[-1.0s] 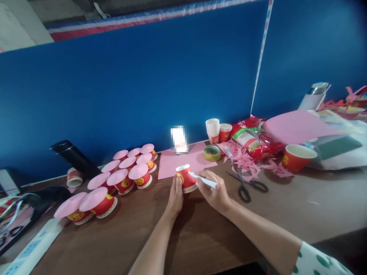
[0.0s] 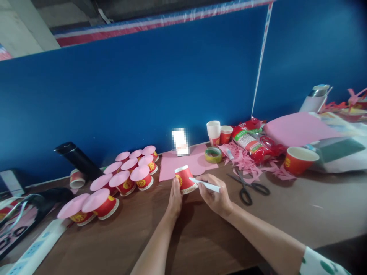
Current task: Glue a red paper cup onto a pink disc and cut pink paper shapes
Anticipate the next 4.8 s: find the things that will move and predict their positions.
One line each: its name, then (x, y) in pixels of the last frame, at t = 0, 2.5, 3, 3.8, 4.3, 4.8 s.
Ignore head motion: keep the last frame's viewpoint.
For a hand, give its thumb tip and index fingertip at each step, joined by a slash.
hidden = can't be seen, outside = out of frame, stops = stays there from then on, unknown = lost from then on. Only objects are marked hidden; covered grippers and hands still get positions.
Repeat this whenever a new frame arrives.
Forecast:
red paper cup: (186, 180) hidden (179, 179) (171, 177) (175, 178) (181, 179)
white pen: (205, 185) (199, 182) (198, 180) stops
right hand: (201, 184)/(197, 182) (198, 186)/(192, 176) (197, 187)/(193, 172) (195, 188)/(192, 175) stops

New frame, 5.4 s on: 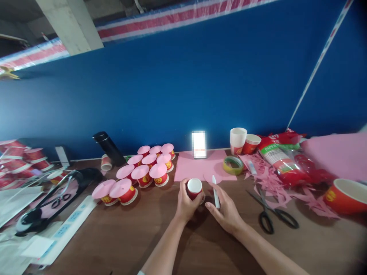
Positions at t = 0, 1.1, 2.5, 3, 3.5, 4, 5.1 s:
white pen: (216, 192) (215, 190) (212, 197) (214, 200) stops
white and blue glue stick: (252, 168) (252, 168) (252, 168) (254, 163) (255, 158) (230, 222) hidden
left hand: (202, 193)/(192, 180) (199, 191)/(191, 180) (195, 191)/(187, 180) (196, 191)/(188, 179) (199, 191)/(189, 179) (188, 195)/(189, 184) unknown
right hand: (209, 202)/(210, 183) (217, 195)/(214, 192) (217, 197)/(217, 194) (253, 164)/(252, 163) (259, 165)/(259, 160) (240, 233)/(232, 231) unknown

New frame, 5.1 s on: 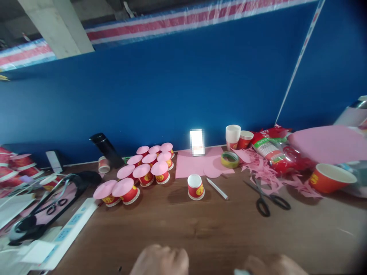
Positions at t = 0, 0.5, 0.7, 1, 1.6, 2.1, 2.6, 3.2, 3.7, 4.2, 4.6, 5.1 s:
red paper cup: (196, 187) (196, 187) (196, 187) (196, 187) (198, 185) (202, 187) stops
white and blue glue stick: hidden hidden hidden hidden (221, 177) (223, 180) (222, 182) (220, 185) (222, 187) (223, 180) (222, 182) (224, 180)

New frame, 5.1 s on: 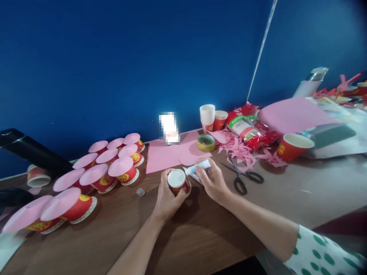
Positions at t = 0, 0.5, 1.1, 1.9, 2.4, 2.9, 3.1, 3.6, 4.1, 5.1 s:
white and blue glue stick: (198, 167) (198, 171) (200, 167) (199, 170) (200, 170) (198, 177) (198, 179) (196, 181) (198, 178) (168, 213)
left hand: (181, 188)/(176, 172) (182, 188)/(176, 172) (182, 188)/(175, 172) (185, 183)/(175, 171) (185, 187)/(177, 170) (188, 185)/(177, 174) (188, 185)/(177, 175) (185, 185)/(176, 175) (185, 184)/(174, 175) (165, 214)/(166, 195)
right hand: (198, 168)/(197, 168) (197, 170)/(197, 172) (199, 166)/(199, 168) (197, 172)/(198, 170) (198, 170)/(198, 168) (194, 179)/(195, 176) (194, 182)/(194, 179) (191, 184)/(191, 179) (194, 177)/(194, 178) (190, 228)/(189, 205)

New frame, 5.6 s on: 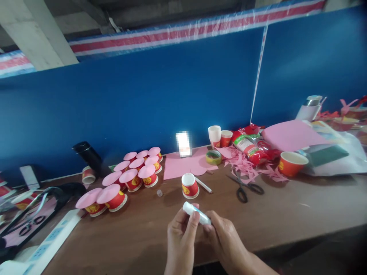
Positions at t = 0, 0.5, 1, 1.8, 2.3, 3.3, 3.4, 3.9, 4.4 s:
white and blue glue stick: (197, 213) (196, 222) (202, 231) (209, 177) (202, 172) (198, 182) (197, 182) (200, 182) (200, 179)
left hand: (197, 214)/(196, 206) (199, 221)/(200, 216) (208, 225)/(200, 233) (195, 193)/(181, 176) (192, 191)/(185, 179) stops
right hand: (206, 225)/(206, 231) (207, 233)/(206, 250) (209, 228)/(198, 252) (213, 174)/(212, 174) (202, 173)/(201, 169) (199, 186)/(196, 175) (198, 186)/(195, 177) (200, 185)/(198, 178) (200, 182)/(199, 178)

